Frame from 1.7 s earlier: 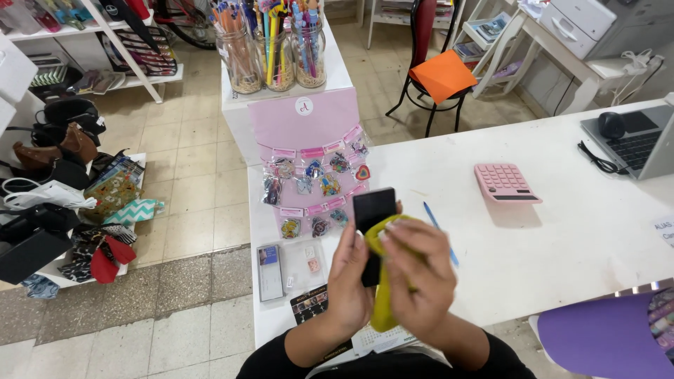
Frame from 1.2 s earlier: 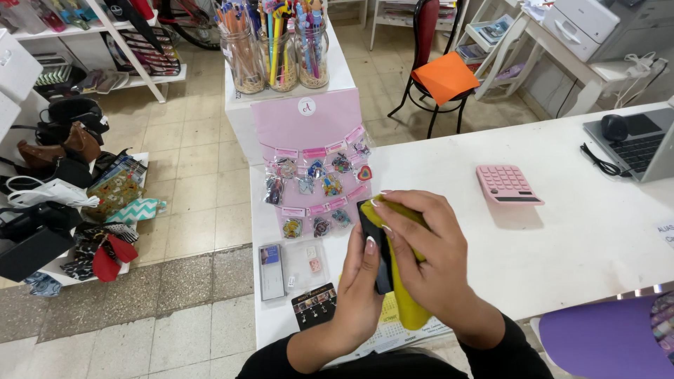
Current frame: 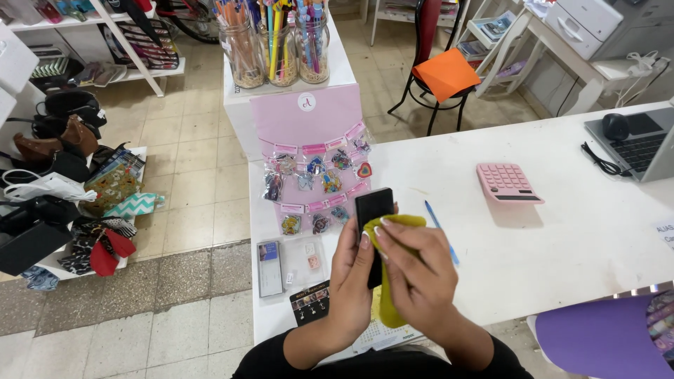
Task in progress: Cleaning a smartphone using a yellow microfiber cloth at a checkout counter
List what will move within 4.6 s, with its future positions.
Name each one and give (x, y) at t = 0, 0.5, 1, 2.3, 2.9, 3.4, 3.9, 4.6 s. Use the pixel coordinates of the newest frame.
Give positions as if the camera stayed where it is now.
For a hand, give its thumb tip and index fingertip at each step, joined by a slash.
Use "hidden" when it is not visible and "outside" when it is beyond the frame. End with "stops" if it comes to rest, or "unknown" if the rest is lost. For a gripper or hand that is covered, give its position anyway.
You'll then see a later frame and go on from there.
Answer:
black phone-shaped case with blue label: (373, 234) (383, 247) (387, 247) (377, 261) (365, 228) (368, 244) (359, 254) (362, 232)
yellow microfiber cloth: (392, 263) (395, 262) (405, 260) (405, 250) (392, 261) (385, 272) (380, 288) (395, 289)
left hand: (365, 242)/(358, 215) (372, 244)/(381, 218) (373, 233)/(391, 221) (372, 246)/(381, 240) (354, 250)/(367, 204) (360, 255)/(362, 209) (343, 247)/(343, 205) (339, 217)/(354, 183)
right hand: (389, 254)/(379, 234) (399, 250)/(394, 232) (417, 234)/(411, 217) (403, 237)/(392, 231) (374, 263)/(372, 256) (380, 275)/(376, 271) (383, 259)/(369, 243) (390, 269)/(367, 250)

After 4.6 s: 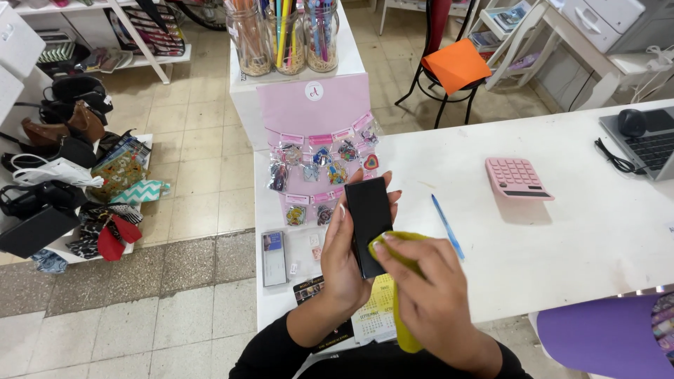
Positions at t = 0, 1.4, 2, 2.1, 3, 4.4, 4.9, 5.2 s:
black phone-shaped case with blue label: (370, 225) (406, 261) (396, 261) (396, 264) (404, 255) (410, 259) (406, 275) (384, 267)
yellow microfiber cloth: (402, 284) (421, 275) (412, 290) (413, 290) (409, 242) (424, 270) (429, 282) (412, 291)
left hand: (347, 210)/(362, 175) (405, 252)/(406, 215) (379, 293)/(386, 240) (376, 289)/(374, 237) (393, 280)/(398, 242) (395, 281)/(405, 245) (388, 292)/(404, 255) (351, 269)/(367, 236)
right hand: (398, 264)/(375, 244) (433, 222)/(426, 207) (426, 248)/(422, 230) (429, 253)/(427, 235) (414, 290)/(429, 255) (435, 275)/(436, 254) (442, 300)/(441, 259) (425, 290)/(425, 248)

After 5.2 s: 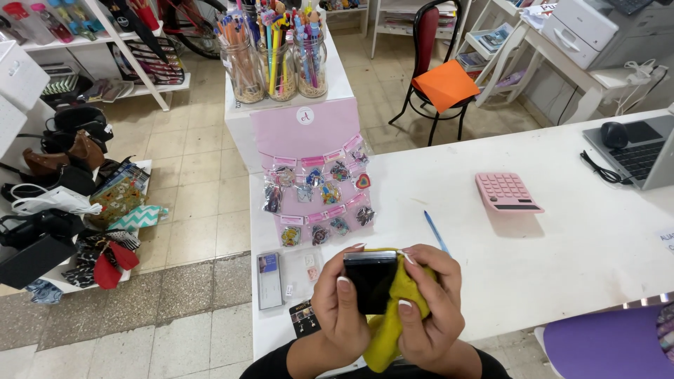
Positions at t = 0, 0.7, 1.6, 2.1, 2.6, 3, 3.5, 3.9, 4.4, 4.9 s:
black phone-shaped case with blue label: (371, 282) (361, 284) (360, 271) (362, 271) (350, 265) (342, 263) (344, 274) (371, 276) (343, 260) (341, 264)
yellow microfiber cloth: (398, 305) (380, 326) (388, 303) (386, 301) (381, 304) (376, 304) (374, 289) (396, 295) (375, 299) (370, 290)
left hand: (339, 285)/(355, 252) (344, 263)/(346, 220) (358, 300)/(357, 236) (351, 269)/(360, 220) (337, 259)/(343, 215) (329, 257)/(330, 210) (356, 298)/(339, 237) (381, 296)/(374, 236) (337, 277)/(337, 225) (345, 287)/(341, 234)
right hand: (410, 304)/(409, 262) (388, 318)/(381, 285) (381, 298)/(389, 280) (381, 280)/(376, 273) (368, 289)/(362, 271) (365, 293)/(353, 283) (378, 301)/(369, 274) (404, 275)/(396, 261) (373, 294)/(359, 278) (369, 303)/(359, 269)

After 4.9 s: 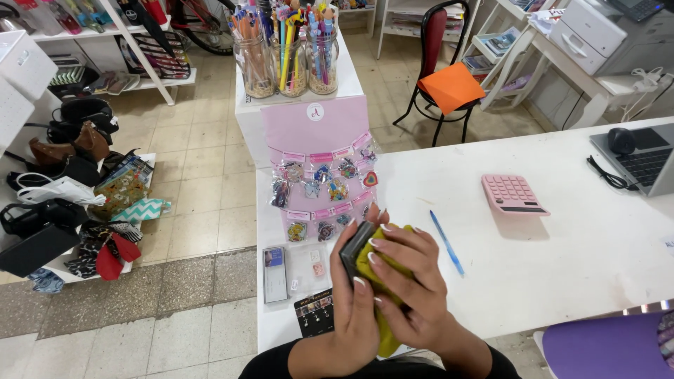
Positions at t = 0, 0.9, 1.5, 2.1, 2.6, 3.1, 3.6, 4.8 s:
black phone-shaped case with blue label: (356, 257) (372, 270) (379, 259) (388, 238) (356, 274) (255, 317) outside outside
yellow microfiber cloth: (383, 284) (404, 289) (398, 311) (400, 264) (383, 302) (286, 347) outside outside
left hand: (360, 280)/(355, 227) (348, 278)/(360, 228) (360, 250)/(367, 219) (377, 221)/(381, 193) (342, 260)/(333, 224) (239, 312)/(228, 273) outside unknown
right hand: (382, 297)/(372, 263) (410, 269)/(403, 232) (400, 264)/(390, 254) (391, 276)/(381, 265) (373, 307)/(369, 283) (269, 330)/(262, 306) outside outside

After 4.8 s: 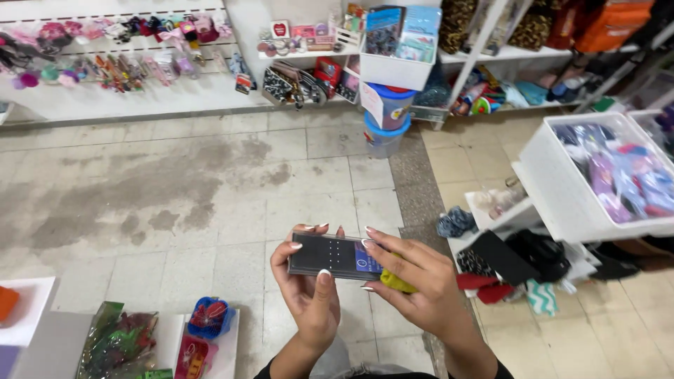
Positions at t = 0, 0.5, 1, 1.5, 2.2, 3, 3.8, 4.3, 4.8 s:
black phone-shaped case with blue label: (337, 258) (257, 3) outside outside outside outside stops
yellow microfiber cloth: (398, 280) (299, 52) outside outside outside outside outside outside outside
left hand: (324, 272)/(299, 248) (271, 52)/(256, 55) outside outside outside outside stops
right hand: (365, 284)/(366, 245) (292, 48)/(288, 34) outside outside outside outside outside outside outside

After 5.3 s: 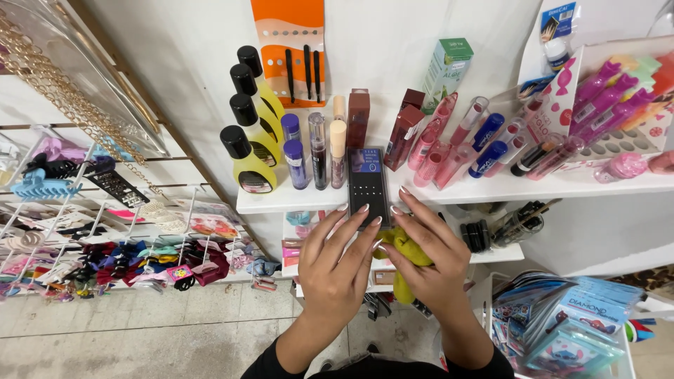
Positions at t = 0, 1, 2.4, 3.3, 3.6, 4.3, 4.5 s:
black phone-shaped case with blue label: (368, 187) (435, 281) hidden hidden hidden hidden hidden
yellow microfiber cloth: (405, 255) outside hidden hidden hidden hidden hidden
left hand: (370, 240)/(376, 223) outside unknown
right hand: (383, 240)/(395, 211) outside unknown

